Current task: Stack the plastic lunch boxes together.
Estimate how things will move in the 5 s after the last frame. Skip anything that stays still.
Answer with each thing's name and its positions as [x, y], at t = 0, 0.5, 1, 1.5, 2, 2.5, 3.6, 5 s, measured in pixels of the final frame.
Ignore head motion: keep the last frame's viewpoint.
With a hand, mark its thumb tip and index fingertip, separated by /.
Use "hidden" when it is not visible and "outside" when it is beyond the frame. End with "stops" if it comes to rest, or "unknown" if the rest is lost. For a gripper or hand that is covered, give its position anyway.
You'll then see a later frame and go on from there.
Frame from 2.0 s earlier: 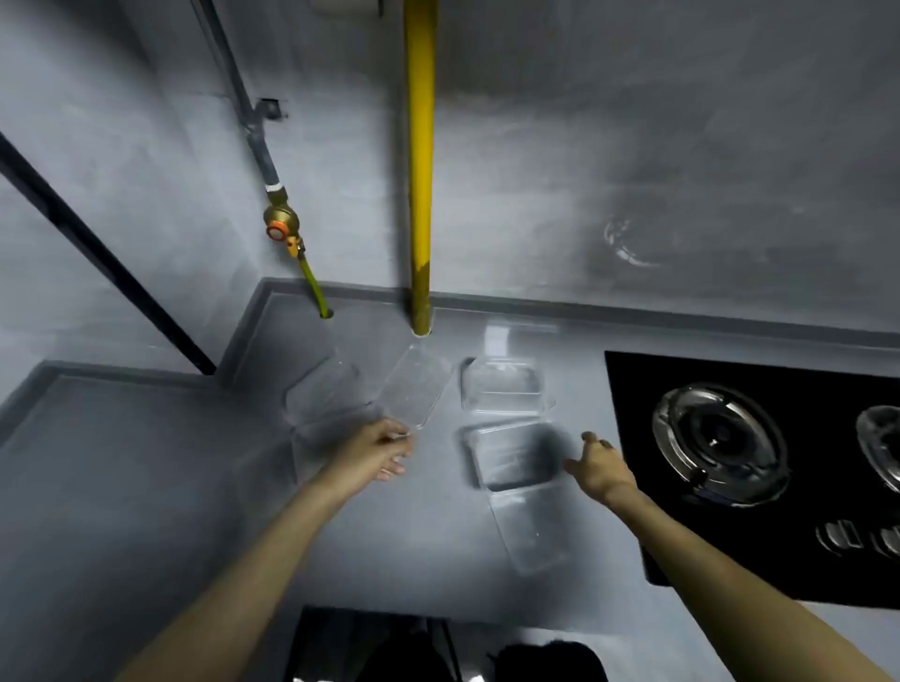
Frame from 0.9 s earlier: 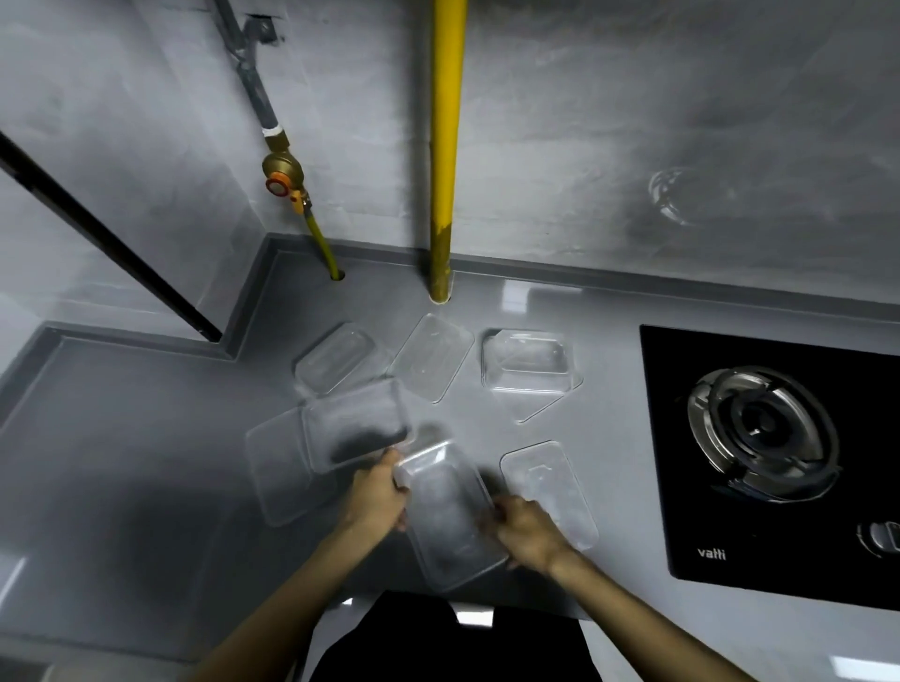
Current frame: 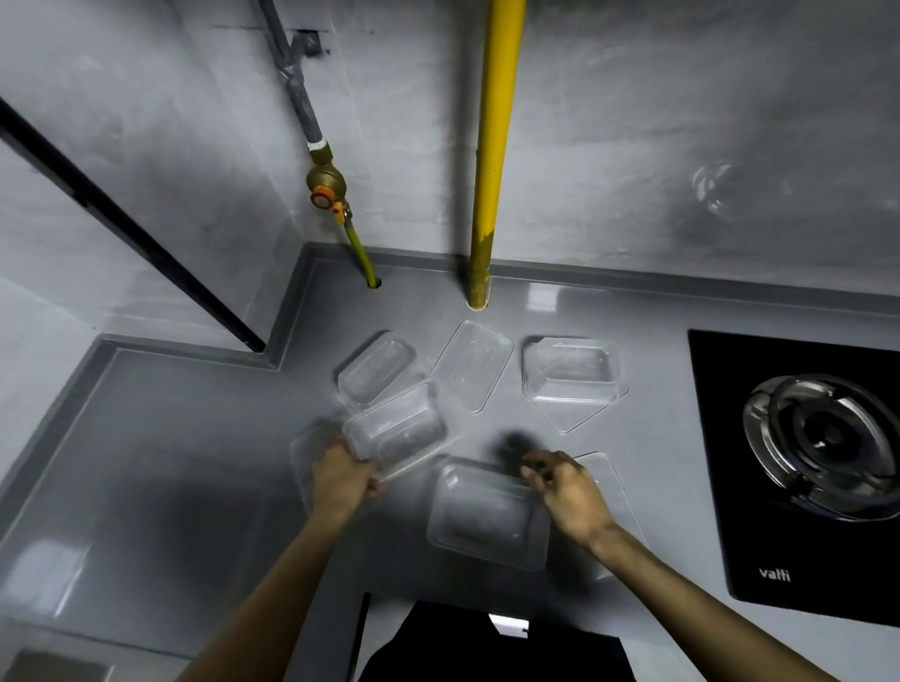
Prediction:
clear plastic lunch box: [488, 513] [488, 513] [488, 513] [488, 513] [481, 511] [464, 499] [456, 509] [463, 500]
clear plastic lunch box: [397, 429] [488, 427] [487, 482] [497, 513] [479, 503] [463, 494] [455, 502] hidden
clear plastic lunch box: [571, 368] [571, 368] [571, 368] [571, 368] [571, 368] [571, 368] [512, 489] [463, 493]
left hand: [370, 466]/[372, 473] [438, 441]/[407, 395] [425, 447]/[431, 433] [446, 503]/[440, 502] [425, 500]/[423, 497] [412, 485]/[409, 487] [461, 439]/[469, 422] [409, 498]/[408, 503]
right hand: [524, 469]/[525, 456] [524, 440]/[514, 433] [535, 476]/[540, 482] [550, 502]/[554, 493] [538, 509]/[536, 511] [570, 426]/[574, 387] [541, 484]/[520, 482] [514, 497]/[522, 500]

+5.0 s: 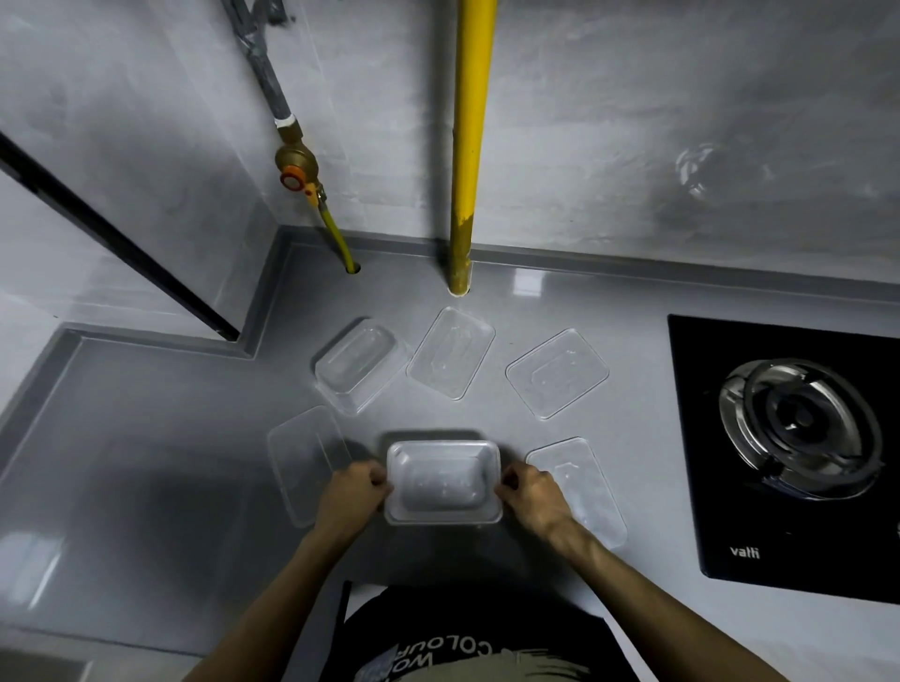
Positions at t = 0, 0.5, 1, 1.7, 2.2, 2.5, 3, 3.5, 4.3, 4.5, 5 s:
clear plastic lunch box: [361, 364] [367, 360] [408, 382] [446, 471] [442, 480] [444, 482] stops
clear plastic lid: [581, 488] [581, 488] [581, 488] [581, 488] [581, 488] [581, 488] [570, 493] [564, 491] [463, 459] [461, 454] [460, 417]
left hand: [388, 487]/[387, 493] [364, 398]/[320, 347] [373, 382]/[361, 374] [398, 456]/[384, 459] [392, 481]/[383, 478] [390, 493]/[389, 503] [393, 475]/[388, 478] [399, 452]/[393, 437] [420, 442]/[440, 450] [420, 435]/[431, 444] [423, 460]/[414, 393]
right hand: [494, 484]/[502, 486] [505, 472]/[519, 452] [498, 446]/[511, 415] [502, 467]/[507, 475] [498, 480]/[509, 471] [491, 484]/[497, 483] [560, 505]/[620, 482] [594, 480]/[593, 485] [509, 453]/[508, 428] [508, 446]/[510, 436] [491, 437]/[494, 427]

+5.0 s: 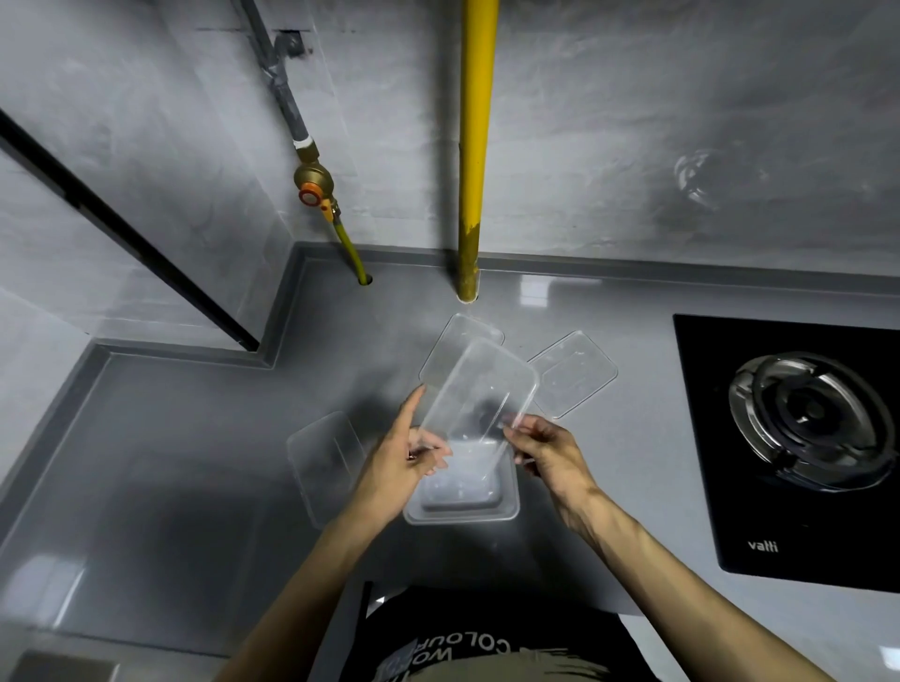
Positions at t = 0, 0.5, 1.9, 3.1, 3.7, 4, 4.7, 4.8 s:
clear plastic lid: [475, 404] [460, 418] [456, 476] [456, 483] [456, 483] [456, 483] hidden hidden
clear plastic lid: [328, 465] [328, 465] [328, 465] [316, 425] [425, 434] [448, 416] [453, 478] [452, 476]
left hand: [440, 455]/[429, 390] [435, 426]/[438, 418] [401, 475]/[405, 464] [316, 456]/[315, 454] [390, 443]/[371, 402] [443, 461]/[442, 450] [393, 461]/[390, 444] [393, 468]/[393, 450]
right hand: [504, 431]/[507, 423] [499, 448]/[494, 432] [504, 472]/[515, 479] [508, 451]/[507, 453] [493, 449]/[490, 438] [480, 457]/[483, 454] [503, 462]/[510, 472] [503, 465]/[511, 474]

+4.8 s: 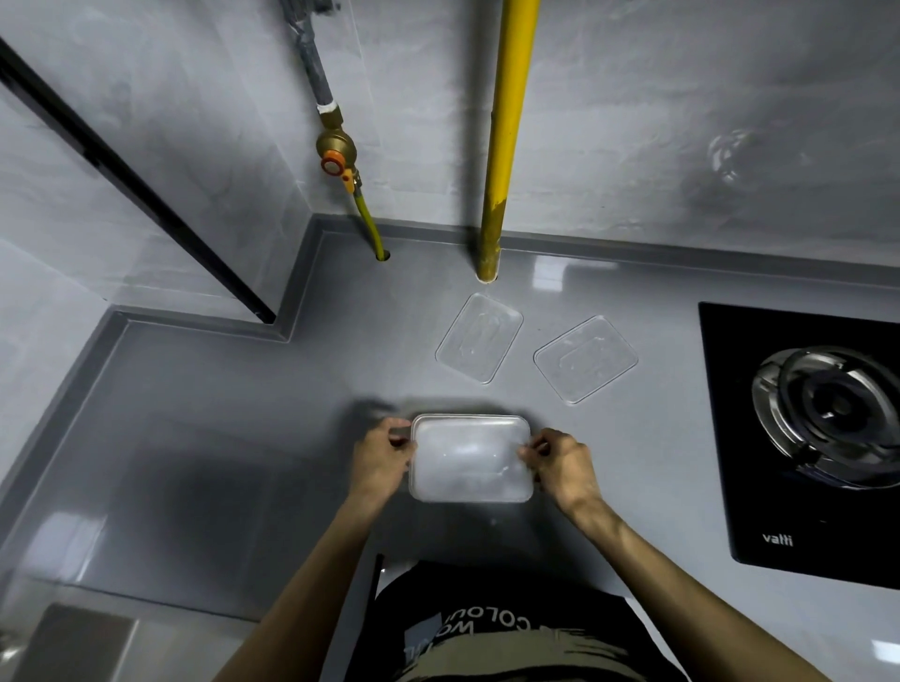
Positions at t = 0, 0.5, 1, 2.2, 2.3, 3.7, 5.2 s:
clear plastic lid: [585, 359] [585, 359] [585, 359] [580, 360] [577, 364] [494, 444] [473, 457]
left hand: [409, 446]/[409, 429] [415, 450]/[417, 434] [421, 446]/[422, 414] [409, 417]/[407, 406] [407, 416]/[406, 405] [438, 428]/[443, 410] [429, 402]/[418, 384]
right hand: [519, 448]/[528, 458] [520, 445]/[535, 443] [526, 450]/[527, 424] [596, 372]/[640, 346] [595, 377]/[640, 352] [544, 433]/[548, 414] [519, 436]/[529, 412]

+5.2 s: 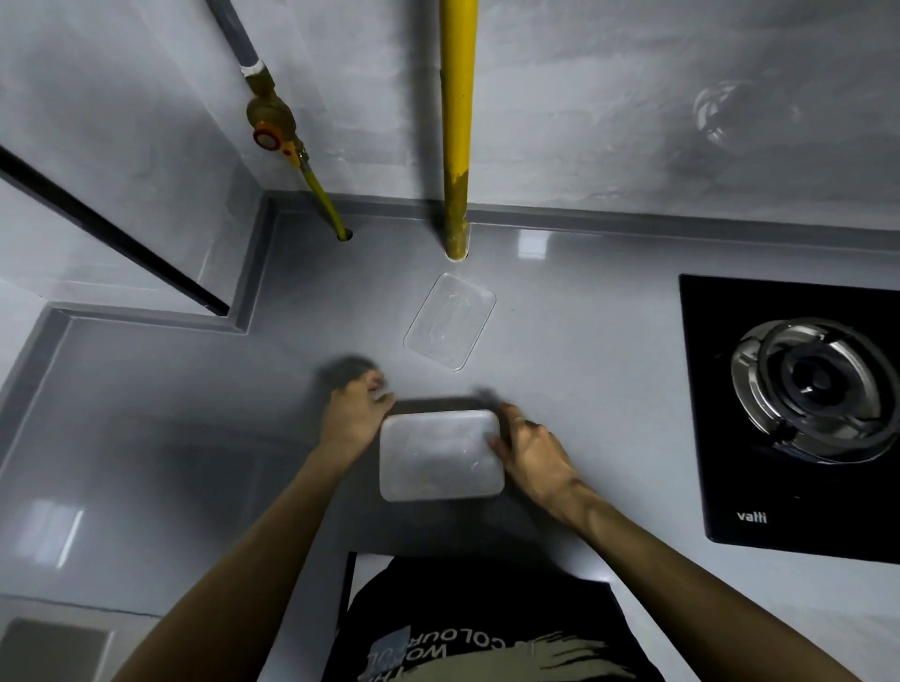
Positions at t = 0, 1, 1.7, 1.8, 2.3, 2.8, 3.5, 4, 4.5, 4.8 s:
clear plastic lid: [450, 321] [463, 331] [455, 370] [454, 369] [425, 421] [441, 458] stops
left hand: [394, 397]/[382, 377] [461, 368]/[398, 326] [403, 389]/[394, 382] [382, 376]/[378, 385] [390, 437]/[385, 427] [379, 451]/[377, 433] [380, 448]/[383, 421] [382, 451]/[384, 420] [380, 450]/[387, 423] [385, 451]/[381, 438]
right hand: [487, 431]/[499, 403] [547, 427]/[552, 398] [480, 388]/[473, 382] [477, 389]/[469, 380] [502, 430]/[486, 403] [490, 438]/[495, 434] [493, 428]/[495, 406] stops

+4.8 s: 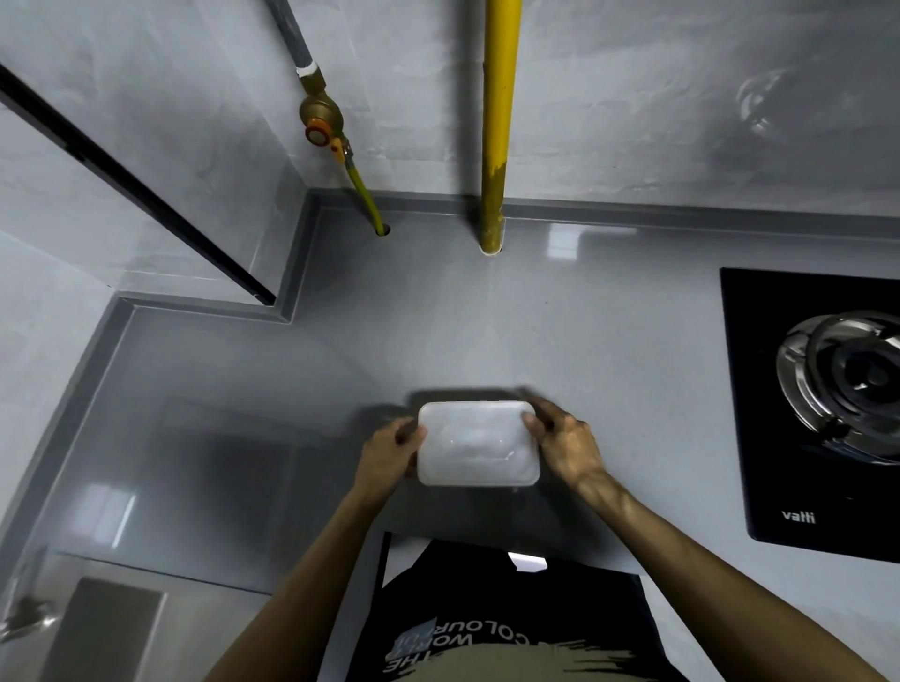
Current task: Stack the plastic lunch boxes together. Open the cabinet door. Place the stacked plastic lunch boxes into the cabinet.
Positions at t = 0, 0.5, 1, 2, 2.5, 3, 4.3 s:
clear plastic lunch box: [478, 447] [507, 466] [551, 497] stops
clear plastic lid: [478, 443] [507, 462] [553, 495] stops
grey cabinet door: hidden hidden [522, 583] [568, 598] [495, 630] [419, 670] [388, 610]
left hand: [422, 432]/[419, 421] [454, 470]/[450, 456] [481, 502]/[472, 493] [544, 617]/[553, 621] outside outside [480, 608]/[472, 579]
right hand: [524, 415]/[530, 400] [562, 467]/[567, 476] [640, 507]/[635, 503] outside outside outside [633, 581]/[625, 563]

